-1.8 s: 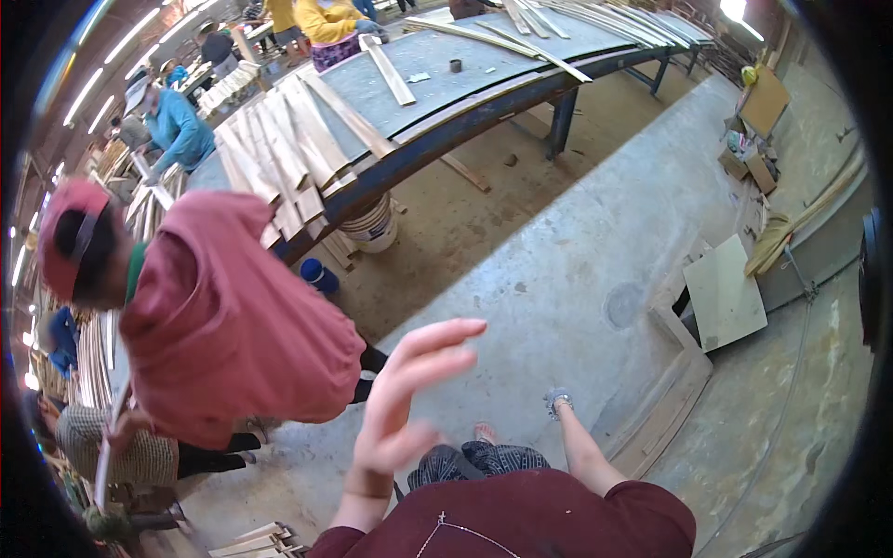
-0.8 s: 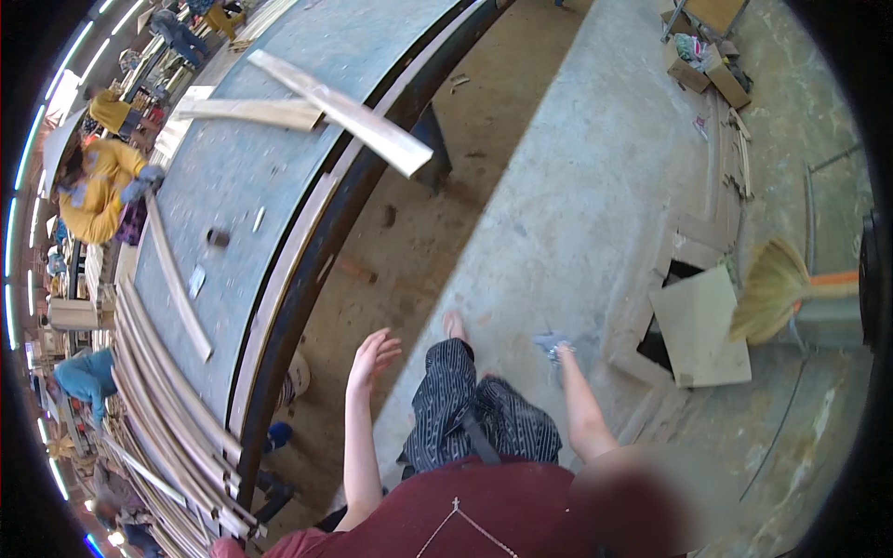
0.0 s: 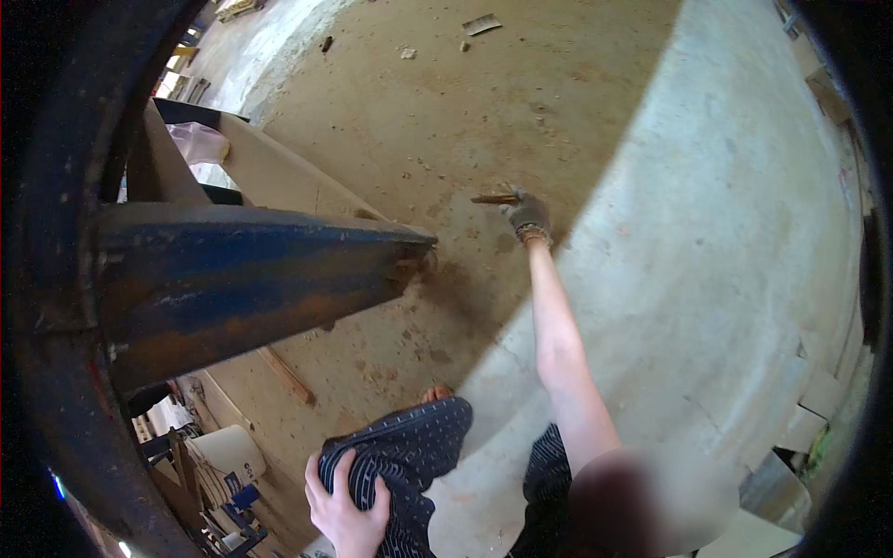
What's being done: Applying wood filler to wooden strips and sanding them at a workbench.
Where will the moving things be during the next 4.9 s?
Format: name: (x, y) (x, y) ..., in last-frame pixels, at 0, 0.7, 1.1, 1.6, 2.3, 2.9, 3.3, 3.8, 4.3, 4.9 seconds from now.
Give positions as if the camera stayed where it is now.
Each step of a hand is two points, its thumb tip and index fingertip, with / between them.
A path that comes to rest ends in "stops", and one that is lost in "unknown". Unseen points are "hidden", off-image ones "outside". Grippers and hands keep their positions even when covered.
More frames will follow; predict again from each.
wooden stirring stick: (494, 199) (553, 481) hidden hidden hidden hidden hidden hidden hidden hidden
small metal knife: hidden (607, 402) hidden (138, 509) hidden hidden hidden hidden hidden hidden
left hand: (375, 482)/(349, 456) (432, 543)/(411, 511) outside outside (97, 469)/(98, 460) (68, 451)/(64, 441) unknown
right hand: (502, 206)/(511, 189) (578, 430)/(589, 429) unknown

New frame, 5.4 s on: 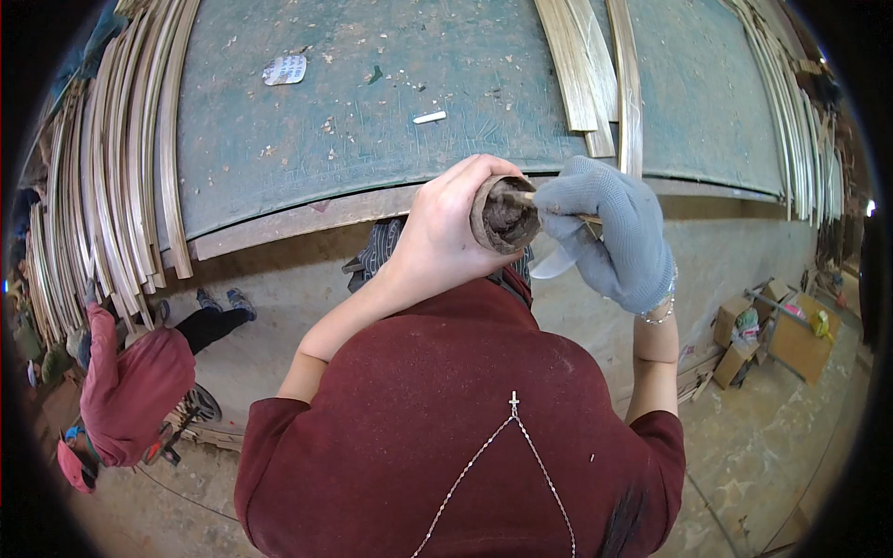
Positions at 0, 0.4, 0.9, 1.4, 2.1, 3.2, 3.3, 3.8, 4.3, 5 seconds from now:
small cup of brown wood filler: (504, 215) (469, 271) (478, 341) (502, 365) (489, 364) (490, 361) (486, 368) stops
wooden stirring stick: (530, 199) (488, 291) (482, 371) (517, 382) (521, 393) (504, 405) (503, 396) (494, 398) (509, 411) (507, 414)
small metal knife: (565, 257) (507, 364) (476, 426) (506, 427) (512, 444) (489, 459) (484, 449) (529, 418) (491, 473) (543, 431)
left hand: (520, 237)/(515, 184) (478, 293)/(493, 244) (478, 354)/(507, 323) (493, 371)/(531, 351) (465, 381)/(515, 359) (473, 376)/(519, 347) (469, 386)/(517, 359) (485, 371)/(531, 339) (472, 388)/(530, 356) (479, 373)/(543, 327)
right hand: (550, 237)/(552, 207) (492, 324)/(502, 304) (471, 398)/(486, 386) (503, 411)/(514, 400) (534, 426)/(528, 416) (506, 431)/(520, 424) (503, 428)/(514, 419) (501, 407)/(507, 405) (507, 442)/(524, 440) (513, 426)/(527, 418)

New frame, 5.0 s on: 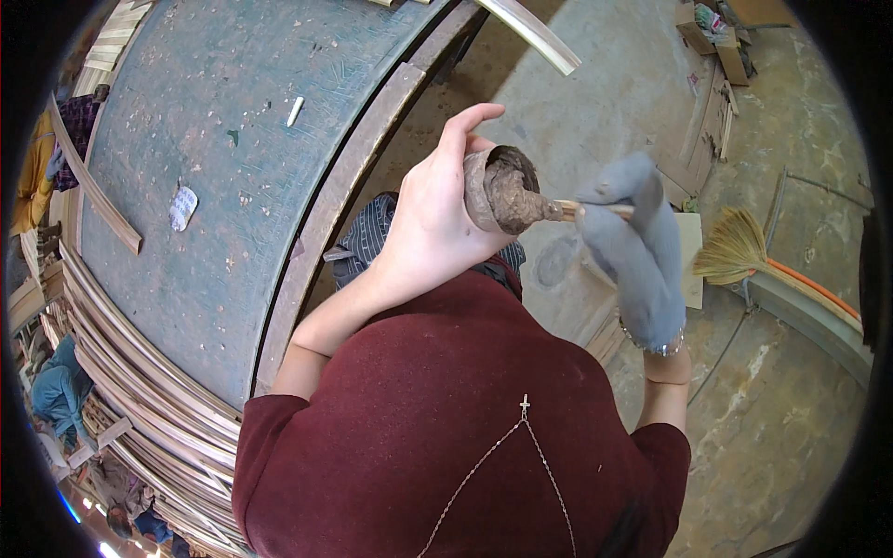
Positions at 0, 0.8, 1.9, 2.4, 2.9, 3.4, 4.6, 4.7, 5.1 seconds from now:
small cup of brown wood filler: (500, 190) (486, 209) (493, 256) (491, 207) (484, 194) (471, 205) (436, 181) (434, 179) (450, 193)
wooden stirring stick: (564, 211) (529, 216) (513, 231) (518, 235) (538, 204) (506, 185) (483, 181) (485, 194) (505, 195)
small metal knife: (614, 190) (563, 210) (541, 276) (561, 210) (549, 218) (536, 227) (515, 209) (536, 202) (537, 235)
left hand: (509, 211)/(497, 106) (510, 233)/(488, 125) (488, 295)/(528, 184) (499, 204)/(471, 118) (507, 210)/(452, 103) (484, 225)/(456, 105) (469, 201)/(402, 87) (460, 192)/(386, 81) (482, 215)/(411, 89)
right hand: (581, 215)/(587, 196) (544, 230)/(546, 211) (562, 254)/(542, 247) (529, 235)/(542, 236) (575, 216)/(585, 192) (538, 220)/(531, 200) (510, 202)/(505, 183) (495, 207)/(495, 189) (526, 213)/(535, 174)

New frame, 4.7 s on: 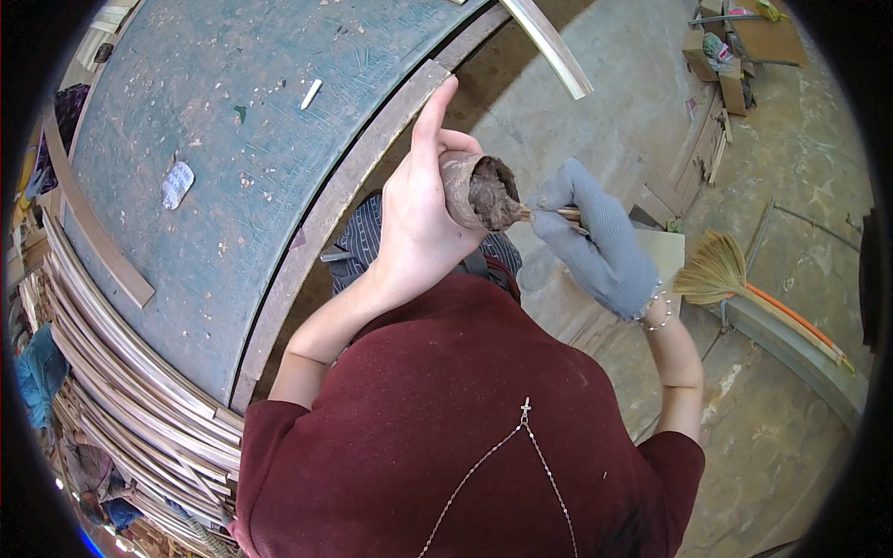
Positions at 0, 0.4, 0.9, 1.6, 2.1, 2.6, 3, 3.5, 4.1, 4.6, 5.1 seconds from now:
small cup of brown wood filler: (479, 191) (497, 208) (495, 242) (501, 215) (519, 227) (497, 218) (495, 207) (503, 193) (487, 176) (484, 185) (486, 199)
wooden stirring stick: (527, 213) (558, 221) (551, 241) (551, 233) (588, 236) (553, 247) (574, 249) (578, 187) (560, 186) (552, 180) (531, 193)
small metal knife: (575, 227) (580, 261) (585, 315) (593, 237) (669, 303) (576, 322) (615, 334) (686, 181) (655, 179) (663, 165) (597, 274)
left hand: (497, 205)/(449, 84) (518, 231)/(478, 99) (482, 291)/(537, 154) (514, 241)/(485, 106) (523, 259)/(522, 107) (493, 278)/(514, 136) (487, 267)/(519, 130) (512, 249)/(515, 102) (503, 231)/(481, 77) (495, 227)/(466, 76) (495, 233)/(462, 77)
right hand: (535, 226)/(538, 210) (574, 240)/(590, 207) (605, 282)/(576, 259) (564, 245)/(575, 221) (637, 256)/(640, 235) (586, 292)/(567, 269) (622, 309)/(607, 280) (632, 192)/(621, 180) (616, 189)/(606, 187) (621, 176)/(611, 171) (609, 237)/(576, 203)

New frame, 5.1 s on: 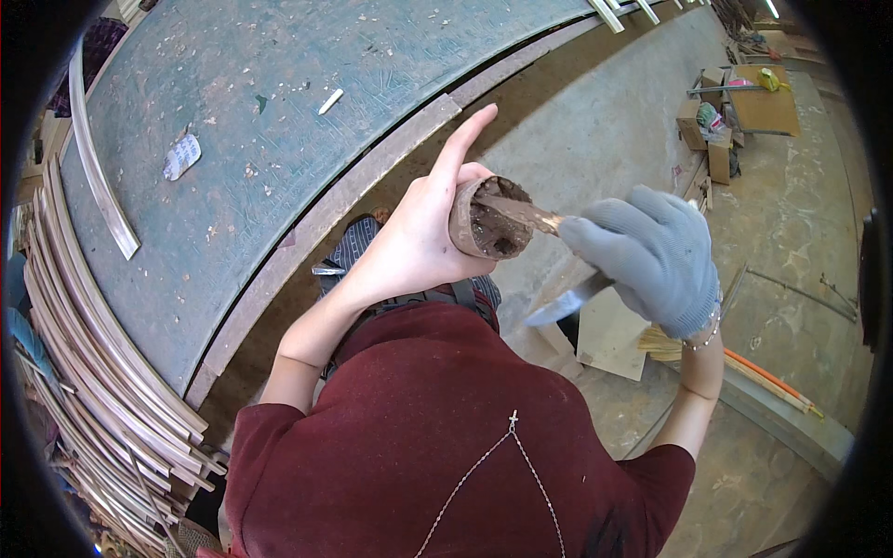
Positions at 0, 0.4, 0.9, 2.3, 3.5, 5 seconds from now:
small cup of brown wood filler: (490, 218) (486, 211) (494, 227) (483, 162) (475, 151) (475, 150)
wooden stirring stick: (532, 216) (541, 242) (521, 228) (495, 188) (507, 177) (522, 161)
small metal knife: (582, 293) (612, 262) (575, 291) (518, 240) (533, 249) (533, 201)
left hand: (491, 252)/(490, 107) (496, 246)/(481, 103) (492, 255)/(490, 127) (499, 188)/(489, 84) (502, 154)/(448, 74) (491, 163)/(447, 74)
right hand: (594, 264)/(572, 227) (574, 276)/(560, 233) (569, 264)/(550, 230) (527, 223)/(515, 205) (537, 227)/(525, 192) (547, 188)/(538, 154)

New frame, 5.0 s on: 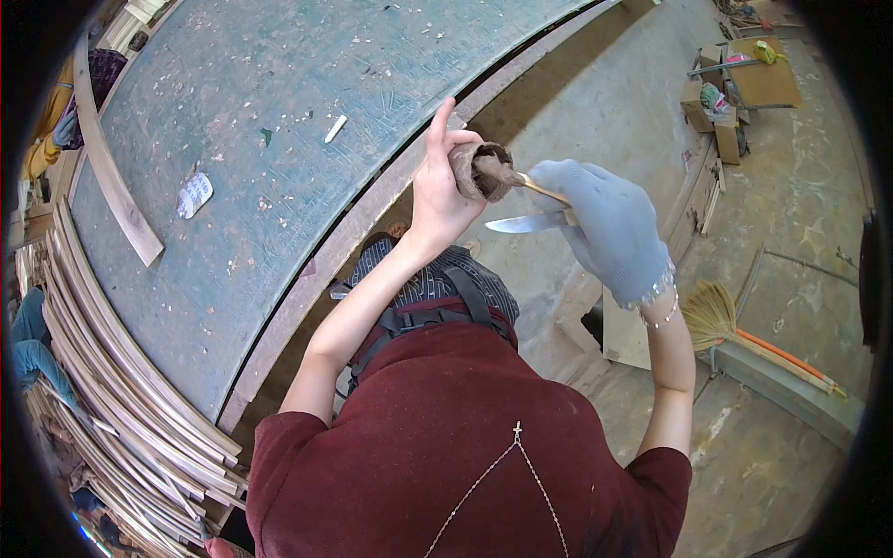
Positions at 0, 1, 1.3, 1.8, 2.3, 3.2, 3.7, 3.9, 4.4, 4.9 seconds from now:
small cup of brown wood filler: (481, 172) (398, 122) (397, 112) (394, 101) stops
wooden stirring stick: (527, 183) (416, 107) (405, 89) (404, 88) (401, 85) (386, 84) stops
small metal knife: (541, 222) (433, 108) (422, 83) (425, 83) (405, 79) (414, 139) (433, 129) (431, 116) (438, 150) (418, 164)
left hand: (499, 181)/(444, 99) (417, 136)/(400, 100) (407, 135)/(402, 97) (396, 121)/(392, 73) (401, 92)/(398, 84) (383, 82)/(382, 71) stops
right hand: (555, 206)/(543, 176) (414, 113)/(419, 99) (405, 90)/(409, 83) (409, 90)/(410, 81) (404, 86)/(403, 77) (411, 150)/(402, 153) (432, 128)/(436, 113) (434, 122)/(429, 105) (431, 152)/(432, 130) (414, 165)/(414, 143)

